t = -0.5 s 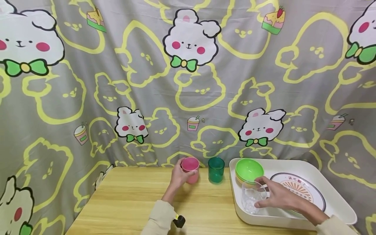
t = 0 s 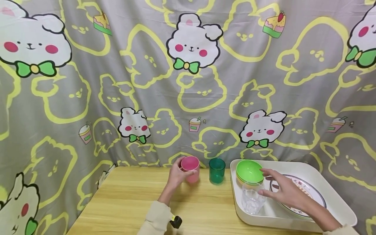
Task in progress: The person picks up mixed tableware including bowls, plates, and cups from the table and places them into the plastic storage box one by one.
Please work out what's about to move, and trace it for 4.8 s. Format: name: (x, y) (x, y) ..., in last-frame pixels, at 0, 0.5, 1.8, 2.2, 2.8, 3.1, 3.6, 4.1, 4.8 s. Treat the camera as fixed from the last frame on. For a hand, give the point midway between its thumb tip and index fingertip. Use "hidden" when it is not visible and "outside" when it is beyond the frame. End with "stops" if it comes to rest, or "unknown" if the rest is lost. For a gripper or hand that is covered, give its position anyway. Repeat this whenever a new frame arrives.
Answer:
pink plastic cup: (190, 169) (193, 168) (204, 178) (209, 177) (214, 179) (216, 178) (235, 174) (254, 174) (260, 181)
left hand: (190, 165) (192, 162) (202, 171) (208, 171) (213, 172) (215, 172) (209, 167) (210, 165) (214, 169)
right hand: (261, 182) (253, 173) (222, 173) (217, 175) (217, 176) (219, 176) (237, 170) (254, 172) (261, 180)

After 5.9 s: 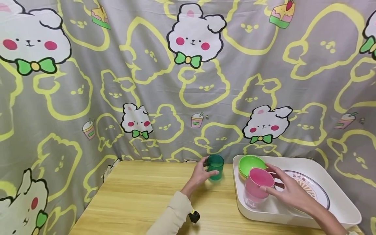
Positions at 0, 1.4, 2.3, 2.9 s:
translucent dark green cup: (215, 167) (206, 166) (195, 173) (208, 190)
left hand: (215, 165) (200, 161) (214, 172) (223, 176)
right hand: (265, 176) (250, 163) (226, 172) (231, 175)

